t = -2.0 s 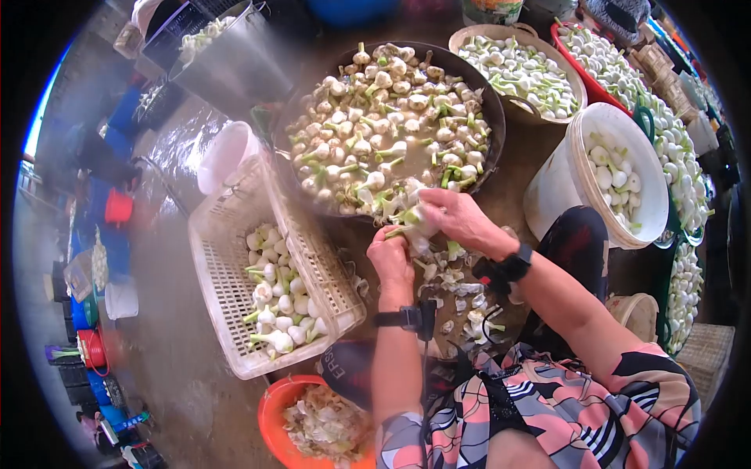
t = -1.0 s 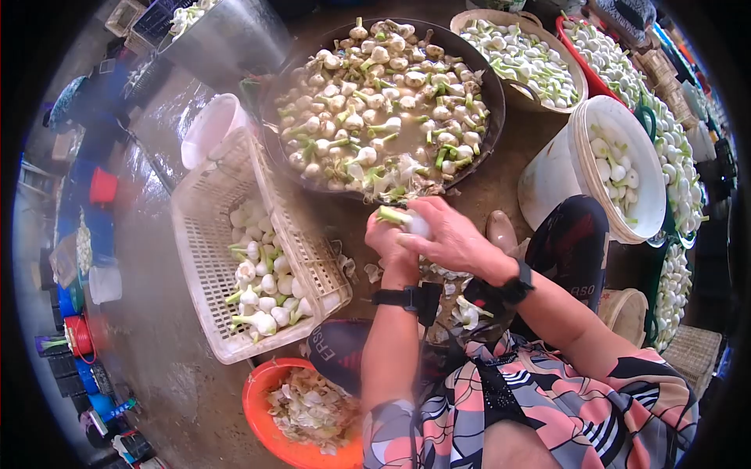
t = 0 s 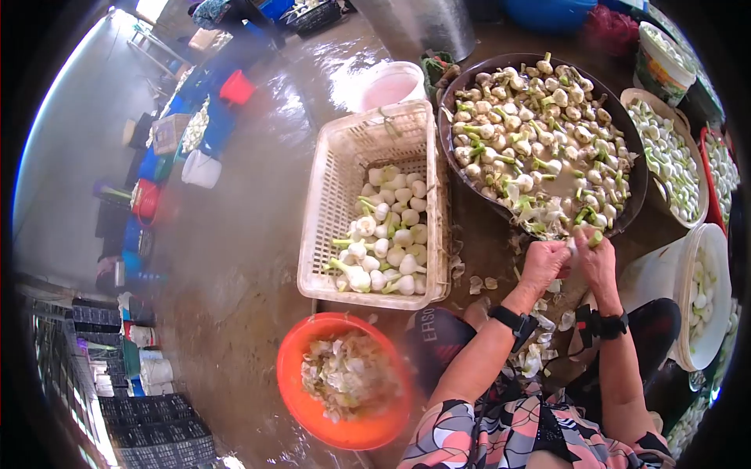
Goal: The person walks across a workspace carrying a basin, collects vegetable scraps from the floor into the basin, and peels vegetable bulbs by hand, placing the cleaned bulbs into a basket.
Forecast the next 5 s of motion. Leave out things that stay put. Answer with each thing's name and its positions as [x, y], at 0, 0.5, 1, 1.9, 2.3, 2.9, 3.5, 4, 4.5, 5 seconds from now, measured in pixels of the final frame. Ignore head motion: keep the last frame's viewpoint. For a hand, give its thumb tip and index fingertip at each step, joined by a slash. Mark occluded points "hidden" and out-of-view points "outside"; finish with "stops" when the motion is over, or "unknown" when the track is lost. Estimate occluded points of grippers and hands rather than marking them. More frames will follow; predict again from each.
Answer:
garlic bulb with green stem: [578, 244] [598, 238] [603, 238] [568, 193] hidden hidden hidden hidden hidden hidden
garlic bulb with green stem: hidden hidden hidden hidden hidden [552, 191] [536, 228] [557, 225] [542, 222] [553, 228]
left hand: [569, 249]/[574, 252] [580, 236]/[579, 238] [550, 241]/[548, 244] [534, 225]/[534, 235] [541, 251]/[537, 250] [538, 221]/[522, 208] [529, 223]/[527, 215] [535, 221]/[537, 212] [536, 225]/[534, 212] [533, 227]/[535, 218]
right hand: [578, 229]/[578, 233] [602, 217]/[592, 220] [607, 216]/[596, 202] [584, 177]/[563, 170] [534, 167]/[529, 155] [550, 201]/[548, 184] [543, 246]/[546, 221] [569, 215]/[557, 209] [548, 240]/[551, 214] [560, 212]/[547, 222]

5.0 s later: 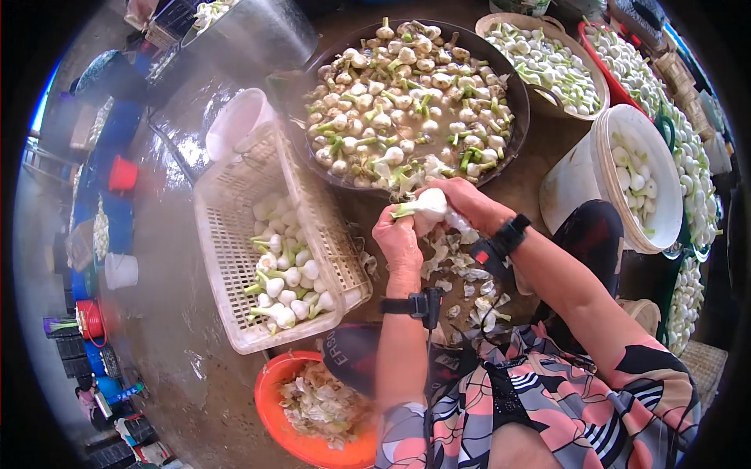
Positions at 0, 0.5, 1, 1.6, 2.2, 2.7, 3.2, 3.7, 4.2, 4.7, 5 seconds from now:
garlic bulb with green stem: [431, 204] [463, 169] [445, 196] [465, 173] hidden hidden hidden hidden hidden hidden hidden
garlic bulb with green stem: hidden hidden hidden hidden [385, 165] [402, 206] [416, 212] [437, 171] [467, 174] [471, 147] hidden
left hand: [408, 213]/[406, 203] [416, 214]/[412, 205] [437, 207]/[441, 210] [442, 224]/[436, 231] [414, 204]/[411, 200] [391, 211]/[378, 205] [402, 211]/[396, 201] [421, 215]/[417, 205] [431, 222]/[429, 214] [431, 206]/[433, 205] [423, 198]/[430, 198]
right hand: [430, 185]/[421, 201] [463, 153]/[451, 155] [439, 191]/[436, 184] [472, 151]/[450, 154] [396, 167]/[384, 159] [405, 221]/[396, 190] [424, 225]/[413, 195] [436, 180]/[436, 184] [479, 143]/[452, 155] [492, 121]/[469, 127] [448, 111]/[444, 107]

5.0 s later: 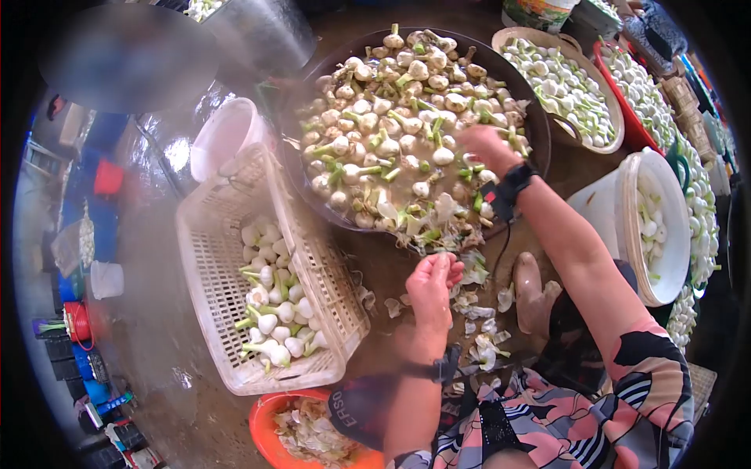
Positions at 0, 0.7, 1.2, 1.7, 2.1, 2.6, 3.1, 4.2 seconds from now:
garlic bulb with green stem: hidden [437, 268] [457, 274] [460, 280] [502, 285] [495, 282] [483, 266] [496, 272]
left hand: [443, 257]/[450, 257] [428, 266]/[417, 252] [431, 276]/[426, 264] [439, 289]/[440, 280] [479, 292]/[476, 283] [486, 282]/[487, 293] [473, 278]/[477, 272] [476, 269]/[480, 269]
right hand: [469, 141]/[464, 136] [440, 280]/[432, 249] [460, 279]/[451, 256] [457, 266]/[450, 255] [513, 262]/[493, 263] [509, 254]/[499, 270] [508, 220]/[483, 233] [489, 239]/[461, 247]

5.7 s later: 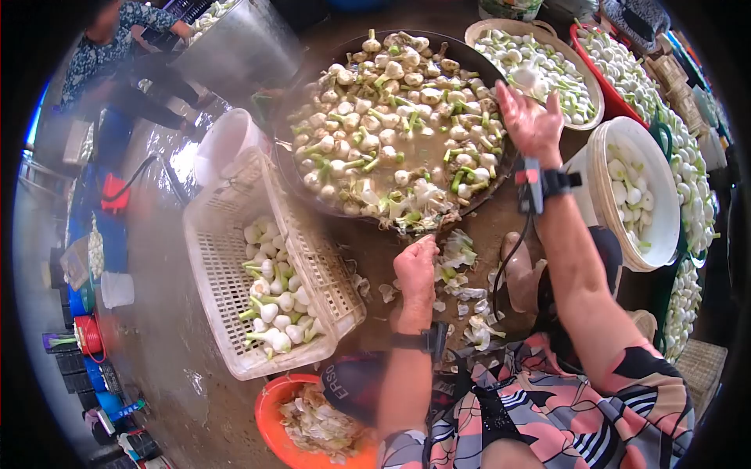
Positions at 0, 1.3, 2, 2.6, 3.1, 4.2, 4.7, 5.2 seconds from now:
garlic bulb with green stem: hidden [398, 184] [404, 226] [434, 231] [448, 250] [277, 261] hidden hidden
garlic bulb with green stem: hidden hidden hidden hidden hidden hidden [381, 162] [389, 234]
left hand: [431, 238]/[434, 242] [390, 181]/[389, 172] [375, 239]/[368, 224] [412, 247]/[409, 236] [438, 263]/[443, 267] [395, 249]/[396, 246] [409, 226]/[410, 220] [389, 235]/[377, 217]
right hand: [544, 93]/[508, 87] [406, 194]/[404, 153] [406, 251]/[402, 202] [443, 192]/[429, 197] [435, 240]/[447, 243] [319, 216]/[304, 210] [375, 164]/[381, 162] [400, 254]/[383, 213]

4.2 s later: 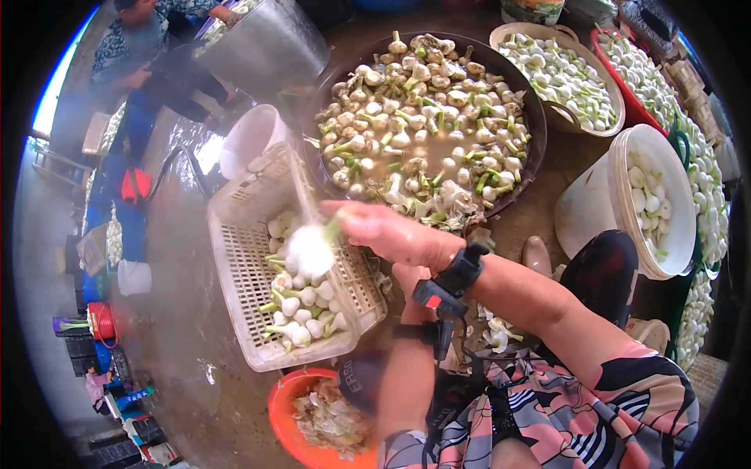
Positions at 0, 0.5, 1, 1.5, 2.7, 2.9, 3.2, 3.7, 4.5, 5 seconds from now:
white perforated plastic basket: [293, 260] [293, 260] [293, 260] [293, 260] [293, 260] [293, 260] [293, 260] [293, 260] [293, 260] [284, 274]
garlic bulb with green stem: hidden [408, 162] [418, 229] [432, 232] [433, 236] [438, 240] [433, 243] [444, 231] [466, 221] [439, 272]
left hand: [420, 246]/[421, 244] [436, 223]/[436, 218] [418, 231]/[406, 213] [437, 241]/[422, 220] [426, 230]/[420, 218] [421, 233]/[418, 217] [433, 242]/[427, 229] [423, 245]/[416, 237] [378, 262]/[389, 254] [311, 351]/[313, 347]
right hand: [354, 208]/[336, 203] [402, 163]/[408, 162] [428, 248]/[413, 209] [452, 234]/[458, 235] [445, 261]/[427, 232] [445, 253]/[422, 220] [447, 265]/[421, 232] [439, 207]/[434, 197] [463, 193]/[452, 203] [434, 279]/[438, 274]

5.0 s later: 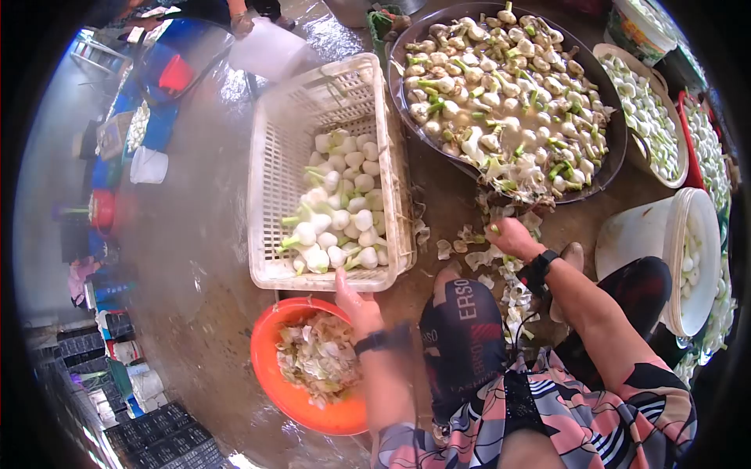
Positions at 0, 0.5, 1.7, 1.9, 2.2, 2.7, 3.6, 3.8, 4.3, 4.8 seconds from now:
white perforated plastic basket: [329, 182] [330, 177] [307, 196] [310, 215] [310, 230] [347, 261] [345, 272] [350, 274] [358, 277] [374, 271]
orange plastic basin: [319, 365] [319, 365] [319, 365] [319, 365] [319, 365] [319, 365] [310, 413] [327, 432] [353, 444] [415, 452]
garlic bulb with green stem: [495, 231] [479, 223] [349, 49] [352, 59] [367, 93] [494, 193] [512, 196] [499, 186] [511, 184] [533, 171]
left hand: [339, 271]/[338, 268] [335, 275]/[332, 274] [356, 326]/[341, 315] [380, 341]/[368, 326] [348, 353]/[340, 339] [332, 368]/[332, 358] [359, 444]/[354, 444] [378, 463]/[372, 463] outside outside
right hand: [489, 236]/[492, 233] [462, 218]/[470, 225] [342, 68]/[347, 58] [339, 81]/[347, 67] [357, 116]/[369, 91] [463, 203]/[463, 176] [480, 215]/[477, 162] [465, 193]/[466, 162] [476, 193]/[469, 163] [496, 183]/[493, 155]

